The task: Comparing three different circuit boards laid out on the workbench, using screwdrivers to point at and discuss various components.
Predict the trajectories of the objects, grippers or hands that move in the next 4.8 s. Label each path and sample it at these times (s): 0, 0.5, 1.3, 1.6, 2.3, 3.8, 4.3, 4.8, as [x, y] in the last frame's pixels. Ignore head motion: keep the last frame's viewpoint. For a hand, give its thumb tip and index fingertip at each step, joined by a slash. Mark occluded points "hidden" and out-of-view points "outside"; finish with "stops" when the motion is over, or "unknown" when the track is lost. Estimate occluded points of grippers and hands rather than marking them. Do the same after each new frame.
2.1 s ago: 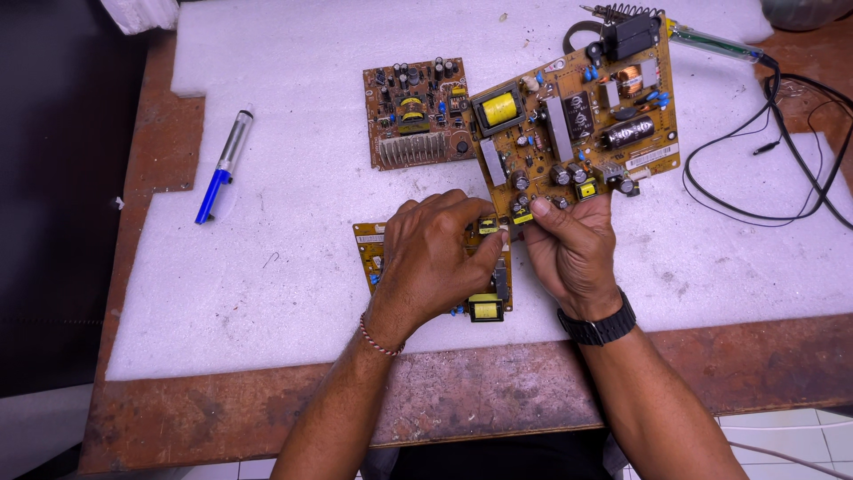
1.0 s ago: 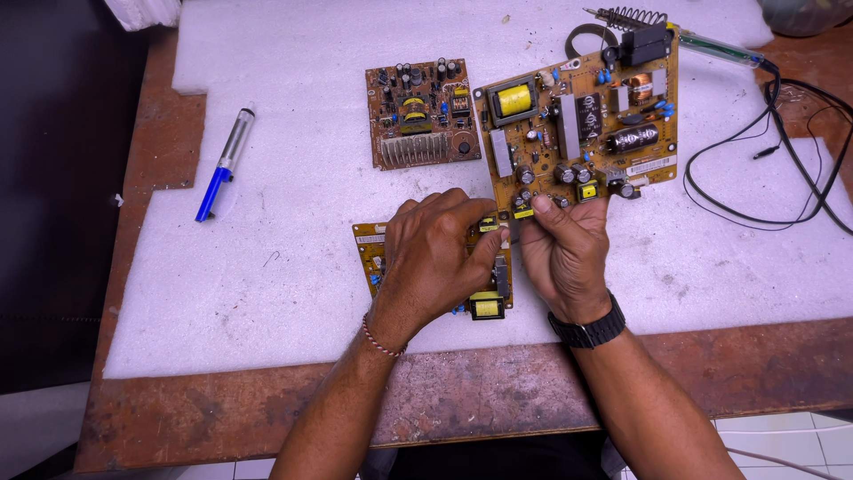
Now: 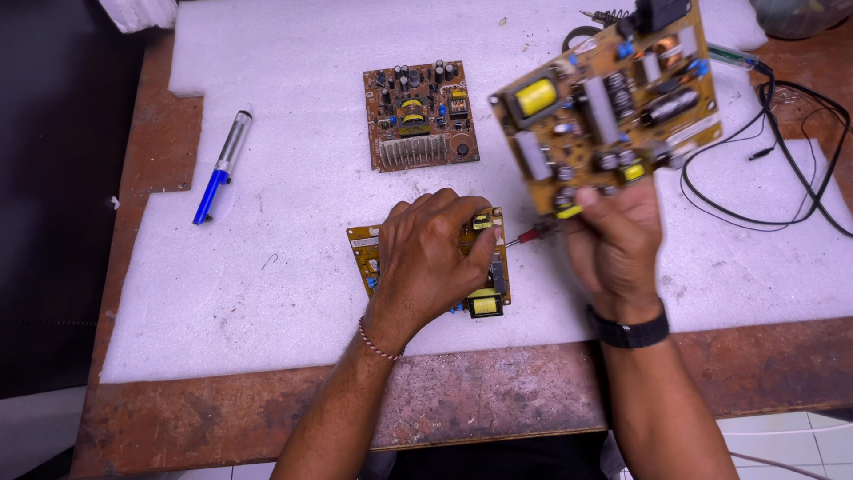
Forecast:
large tan circuit board with black socket: [606, 109] [574, 155] [640, 127] [606, 218] [600, 178] [507, 159] [513, 145] [513, 139]
left hand: [493, 232]/[488, 209] [473, 221]/[470, 206] [472, 219]/[463, 201] [474, 245]/[481, 201] [501, 242]/[490, 225] [449, 192]/[442, 194] [461, 190]/[470, 190] [465, 185]/[470, 187]
right hand: [578, 181]/[609, 143] [628, 168]/[603, 156] [684, 156]/[746, 112] [653, 175]/[654, 108] [627, 102]/[615, 39] [490, 98]/[488, 64] [495, 211]/[487, 213] [498, 190]/[472, 197]

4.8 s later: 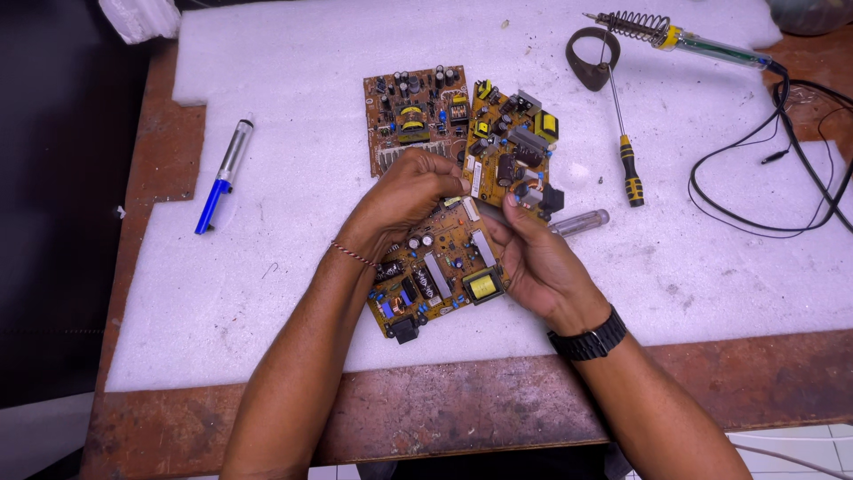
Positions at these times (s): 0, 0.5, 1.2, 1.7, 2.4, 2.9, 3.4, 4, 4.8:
large tan circuit board with black socket: [513, 147] [533, 129] [537, 108] [520, 107] [477, 107] [443, 130] [429, 155] [421, 154] [386, 152]
smaller tan circuit board with yellow transformer: [431, 272] [440, 277] [443, 283] [443, 283] [437, 276] [480, 292] [486, 302] [482, 303] [471, 296]
left hand: [465, 193]/[470, 196] [478, 193]/[482, 199] [504, 193]/[504, 179] [494, 187]/[496, 180] [474, 178]/[468, 169] [462, 187]/[456, 177] [451, 211]/[445, 205] [456, 211]/[457, 203] [436, 207]/[424, 187]
right hand: [498, 199]/[473, 206] [520, 197]/[507, 209] [541, 201]/[528, 200] [534, 195]/[518, 188] [469, 270]/[458, 238] [494, 253]/[485, 213] [490, 257]/[478, 228] [487, 256]/[475, 223] [470, 251]/[455, 219]

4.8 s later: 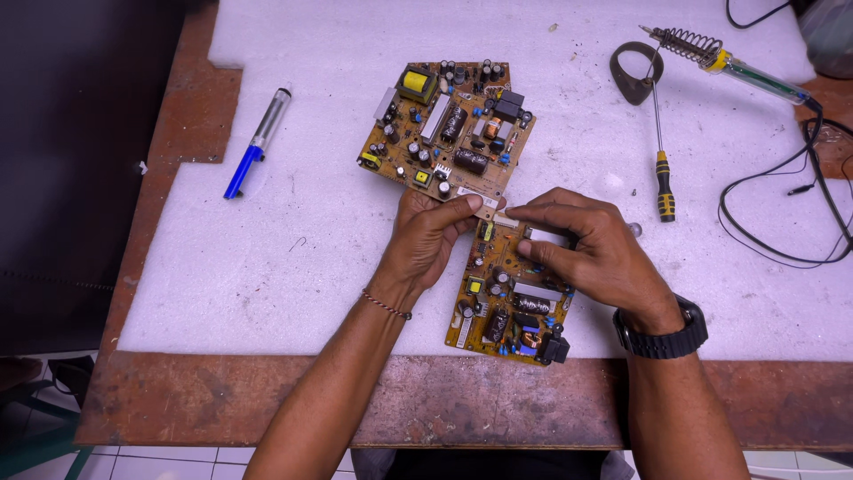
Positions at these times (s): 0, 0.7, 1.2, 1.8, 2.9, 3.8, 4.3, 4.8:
large tan circuit board with black socket: [445, 136] [415, 80] [408, 32] [401, 13] [381, 22] stops
smaller tan circuit board with yellow transformer: [514, 291] [523, 247] [533, 193] [529, 164] [531, 157] [529, 156] [513, 157] [506, 159]
left hand: [488, 198]/[478, 177] [487, 162]/[460, 127] [490, 116]/[463, 72] [470, 103]/[453, 68] [459, 106]/[441, 79] [462, 105]/[440, 70] [459, 103]/[440, 62] [458, 103]/[431, 61]
right hand: [518, 245]/[505, 213] [527, 212]/[512, 178] [539, 163]/[528, 127] [531, 146]/[520, 106] [756, 145]/[741, 132] [643, 147]/[643, 157] [488, 115]/[492, 108] [473, 108]/[481, 109]

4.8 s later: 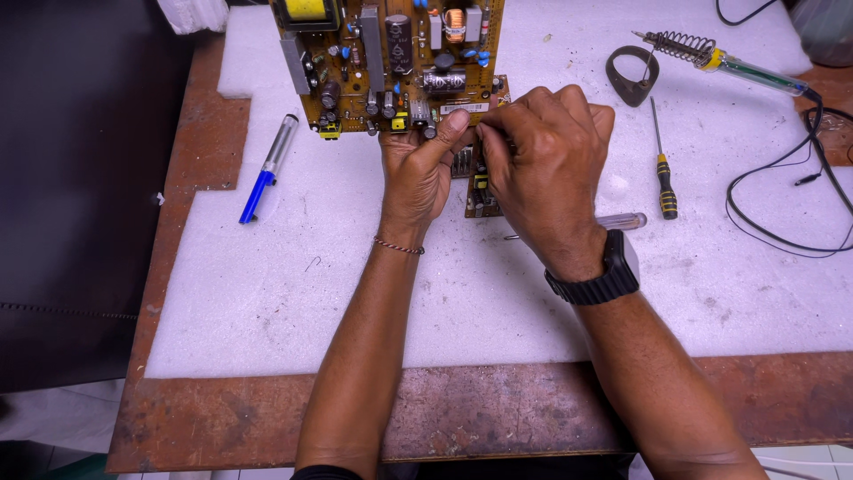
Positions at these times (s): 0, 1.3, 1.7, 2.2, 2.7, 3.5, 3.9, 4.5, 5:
smaller tan circuit board with yellow transformer: [513, 168] [529, 163] [536, 163] stops
yellow and black screwdriver: [661, 160] hidden [667, 160] [690, 142] [602, 208] [562, 211] [561, 205] [550, 209] [564, 205]
left hand: [463, 117]/[434, 79] [461, 117]/[450, 108] [466, 119]/[452, 110] [463, 118]/[448, 111] [463, 117]/[450, 108] stops
right hand: [478, 122]/[486, 122] [628, 111]/[642, 112] [653, 189]/[684, 174] [710, 185]/[719, 144] [622, 287]/[641, 255] [552, 276]/[571, 255] [548, 270]/[568, 251] [542, 269]/[546, 254] [557, 270]/[562, 253]

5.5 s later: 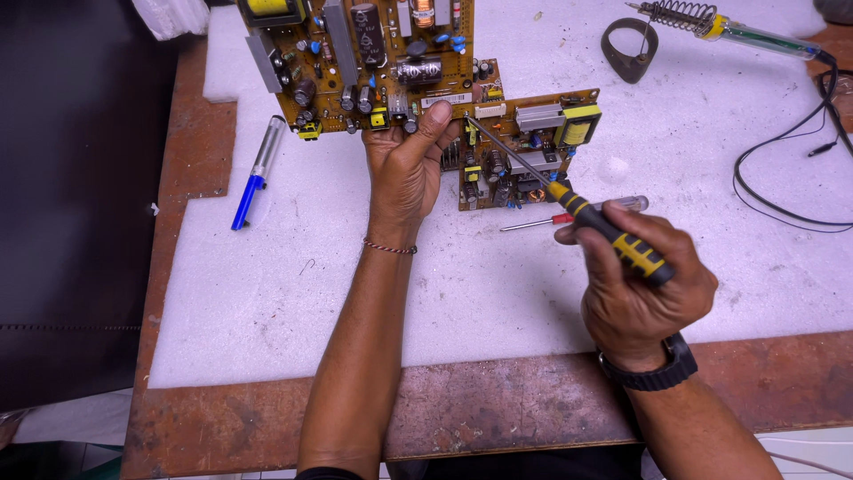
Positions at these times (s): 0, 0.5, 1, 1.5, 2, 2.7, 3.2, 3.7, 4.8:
yellow and black screwdriver: [557, 191] [698, 115] [584, 165] stops
clear-handled screwdriver with red collar: [570, 217] [570, 217] [583, 222] [623, 217] [535, 196] [529, 197] [530, 194] [512, 201] [505, 201]
left hand: [444, 112]/[429, 97] [442, 111]/[419, 90] [442, 114]/[426, 118] [442, 113]/[424, 109] [443, 115]/[426, 103] [443, 113]/[425, 97] [443, 113]/[412, 87] [444, 112]/[418, 90] [441, 113]/[420, 93]
right hand: [585, 232]/[619, 217] [684, 147]/[702, 138] [625, 238]/[602, 200] [685, 245]/[723, 208] [544, 245]/[573, 242] [541, 245]/[568, 240] [544, 239]/[555, 224] [522, 261]/[522, 251] [495, 256]/[545, 254]

